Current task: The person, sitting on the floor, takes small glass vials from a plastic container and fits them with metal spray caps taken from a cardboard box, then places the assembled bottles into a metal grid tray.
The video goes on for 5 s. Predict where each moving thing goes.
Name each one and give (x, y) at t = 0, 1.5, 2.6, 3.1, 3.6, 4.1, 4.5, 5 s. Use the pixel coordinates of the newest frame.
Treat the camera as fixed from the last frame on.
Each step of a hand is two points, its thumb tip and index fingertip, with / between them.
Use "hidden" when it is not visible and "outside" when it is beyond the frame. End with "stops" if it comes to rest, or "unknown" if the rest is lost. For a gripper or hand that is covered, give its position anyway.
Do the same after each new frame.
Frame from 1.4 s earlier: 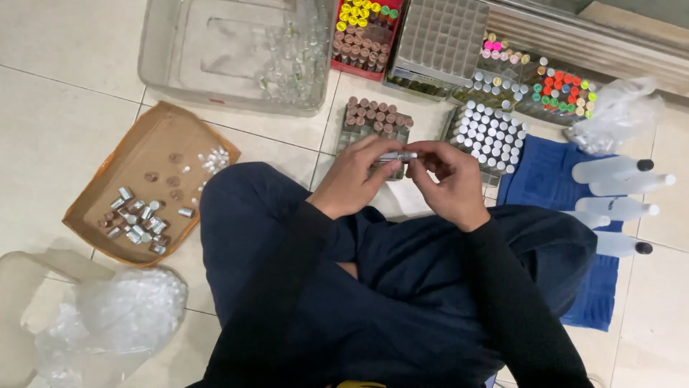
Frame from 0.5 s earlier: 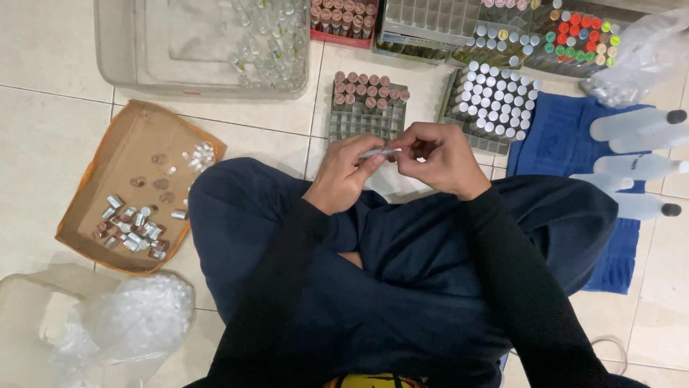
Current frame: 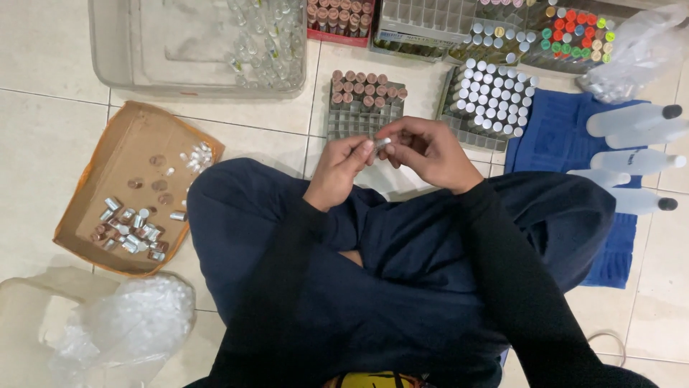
small clear glass vial: (372, 147) (360, 159) (306, 141) (71, 213) (106, 200) (155, 51) outside (232, 15)
white plastic roller plug: (385, 141) (379, 145) (363, 150) (151, 176) (137, 171) hidden hidden hidden
left hand: (370, 139)/(369, 165) (366, 137)/(361, 168) (309, 139)/(323, 137) (83, 210)/(79, 204) (116, 201)/(114, 191) (93, 89)/(132, 81) (164, 108)/(174, 103) (172, 100)/(181, 96)
right hand: (388, 147)/(377, 138) (382, 141)/(367, 137) (362, 156)/(356, 150) (156, 180)/(150, 179) (146, 174)/(132, 177) (163, 46)/(155, 36) outside (239, 9)/outside

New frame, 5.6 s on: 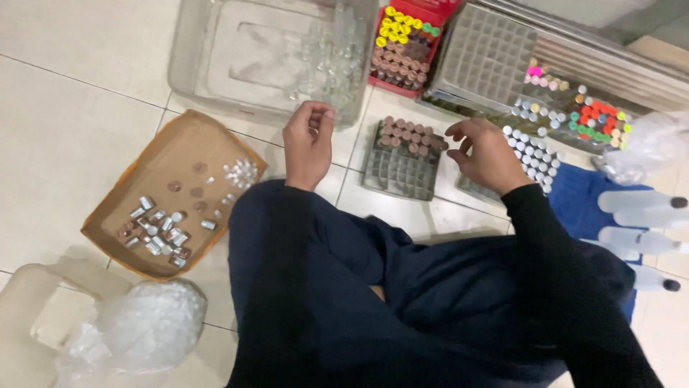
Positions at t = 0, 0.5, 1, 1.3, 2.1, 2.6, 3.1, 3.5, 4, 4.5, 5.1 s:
small clear glass vial: (440, 150) (440, 154) (421, 170) (421, 172) (338, 132) (83, 233) (108, 237) (232, 186) (419, 179) stops
copper-colored metal cap: (444, 145) (445, 150) (434, 170) (447, 173) (408, 163) (168, 197) (151, 210) hidden hidden hidden hidden
white plastic roller plug: hidden hidden hidden hidden (346, 122) (77, 220) (109, 228) (250, 174) (441, 181) (438, 184) (433, 179)
left hand: (328, 113)/(331, 113) (375, 153)/(375, 151) (413, 162)/(420, 165) (406, 161)/(413, 170) (328, 140)/(335, 133) (78, 245)/(83, 230) (101, 249)/(108, 235) (235, 180)/(241, 169) (428, 185)/(430, 171) (423, 183)/(427, 173) (428, 176)/(431, 179)
right hand: (452, 154)/(448, 132) (439, 158)/(442, 147) (431, 168)/(428, 166) (422, 182)/(446, 133) (407, 163)/(411, 158) (178, 195)/(164, 198) (154, 215)/(151, 205) (260, 187)/(230, 168) (442, 187)/(436, 177) (441, 187)/(434, 179) (440, 180)/(432, 176)

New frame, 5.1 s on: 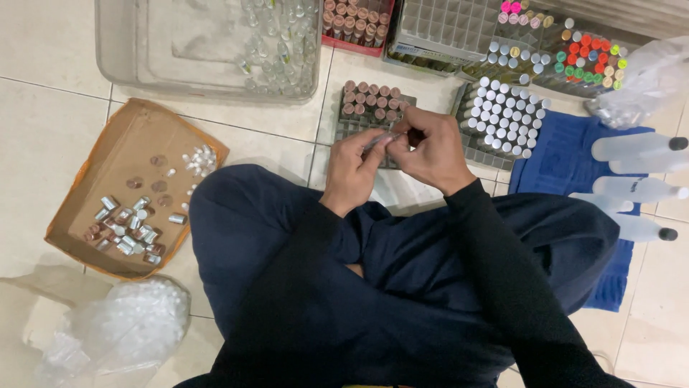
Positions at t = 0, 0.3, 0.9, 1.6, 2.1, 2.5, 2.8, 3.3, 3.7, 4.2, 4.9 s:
small clear glass vial: (377, 141) (340, 131) (267, 129) (118, 205) (184, 149) outside outside outside hidden hidden hidden
small clear glass vial: hidden hidden hidden hidden hidden hidden hidden hidden (373, 120) (377, 120) (352, 147)
copper-colored metal cap: hidden hidden hidden hidden hidden hidden hidden hidden (375, 115) (379, 114) (365, 141)
white plastic roller plug: (393, 136) (469, 125) (334, 146) (180, 166) hidden hidden hidden hidden hidden hidden hidden
left hand: (386, 134)/(391, 136) (335, 128)/(352, 140) (277, 132)/(268, 112) (127, 207)/(111, 197) (206, 146)/(195, 132) (178, 83)/(182, 74) (190, 93)/(193, 87) (198, 91)/(201, 86) (255, 99)/(256, 96) (332, 140)/(333, 139) (352, 149)/(360, 148)
right hand: (402, 136)/(393, 132) (475, 103)/(471, 104) (335, 152)/(330, 140) (194, 168)/(190, 168) (184, 155)/(160, 144) outside outside outside (379, 113)/(373, 89) (377, 122)/(378, 112) (368, 144)/(369, 143)

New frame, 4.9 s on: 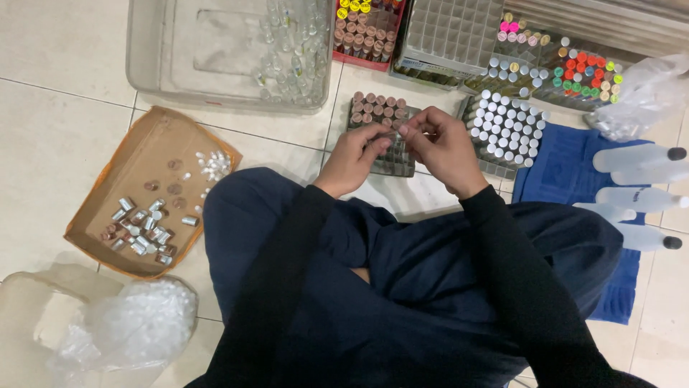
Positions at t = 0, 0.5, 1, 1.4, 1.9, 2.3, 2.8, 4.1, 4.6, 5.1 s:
small clear glass vial: (389, 131) (387, 133) (387, 132) (384, 137) (221, 123) (100, 228) (121, 226) (384, 165) (387, 162) (392, 164)
copper-colored metal cap: (401, 127) (400, 131) (400, 129) (401, 133) (336, 123) (171, 186) (168, 197) hidden hidden hidden
white plastic roller plug: hidden hidden hidden hidden (223, 107) (96, 216) (121, 215) (403, 162) stops
left hand: (387, 135)/(394, 136) (384, 135)/(392, 135) (380, 128)/(389, 139) (380, 129)/(389, 139) (233, 126)/(223, 116) (109, 230)/(99, 219) (127, 229)/(122, 216) (389, 158)/(394, 171) (388, 153)/(391, 176) (391, 155)/(390, 179)
right hand: (404, 129)/(404, 129) (402, 125)/(399, 131) (400, 122)/(396, 133) (402, 132)/(395, 124) (335, 126)/(330, 119) (184, 197)/(176, 192) (182, 203)/(170, 196) (412, 151)/(402, 153) (405, 163)/(399, 153) (406, 159)/(402, 154)

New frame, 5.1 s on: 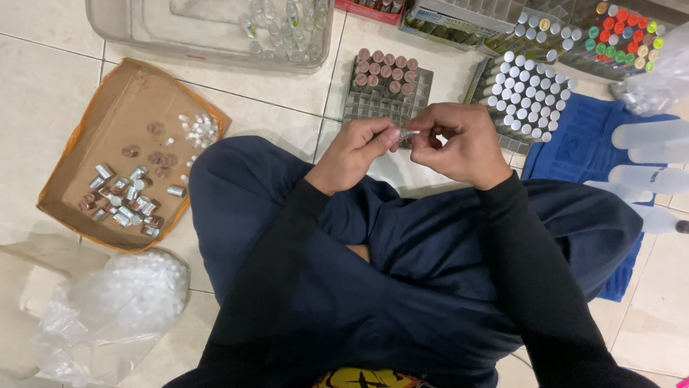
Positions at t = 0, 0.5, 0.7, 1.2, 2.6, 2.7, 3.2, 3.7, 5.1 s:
small clear glass vial: (397, 136) (392, 129) (391, 127) (390, 129) (394, 143) (395, 141) (398, 134) (393, 135) (374, 135)
white plastic roller plug: (415, 133) (406, 124) (402, 119) (399, 122) (407, 138) (405, 138) (407, 131) (411, 131) (491, 114)
left hand: (396, 125)/(394, 153) (389, 121)/(393, 148) (384, 116)/(390, 145) (385, 119)/(385, 150) (390, 131)/(387, 161) (391, 129)/(388, 160) (393, 125)/(395, 154) (397, 138)/(396, 135) (385, 135)/(384, 147)
right hand: (413, 130)/(408, 124) (406, 116)/(393, 115) (416, 100)/(390, 111) (401, 105)/(384, 118) (409, 139)/(401, 138) (412, 139)/(404, 139) (418, 133)/(416, 137) (416, 136)/(408, 126) (505, 102)/(498, 112)

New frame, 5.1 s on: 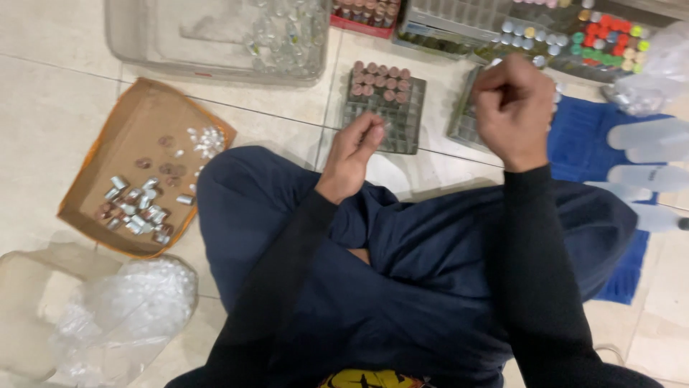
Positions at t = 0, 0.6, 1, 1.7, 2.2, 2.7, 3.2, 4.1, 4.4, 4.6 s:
small clear glass vial: (371, 127) (234, 116) (112, 194) (171, 130) outside outside outside hidden hidden hidden
small clear glass vial: hidden hidden hidden hidden hidden (339, 112) (339, 112) (339, 112) (337, 131) (346, 133)
white plastic roller plug: (480, 103) (325, 125) (177, 146) hidden hidden hidden hidden hidden hidden hidden
left hand: (381, 127)/(381, 139) (243, 122)/(236, 106) (125, 192)/(103, 186) (196, 132)/(168, 119) (208, 86)/(195, 78) (209, 86)/(202, 79) (212, 86)/(206, 79) (285, 105)/(277, 101) (319, 136)/(317, 132) (318, 128)/(320, 123)
right hand: (493, 91)/(487, 101) (321, 131)/(317, 119) (180, 151)/(176, 148) (169, 127)/(160, 123) outside outside outside (364, 144)/(373, 127) (347, 131)/(351, 110) (366, 127)/(366, 111)

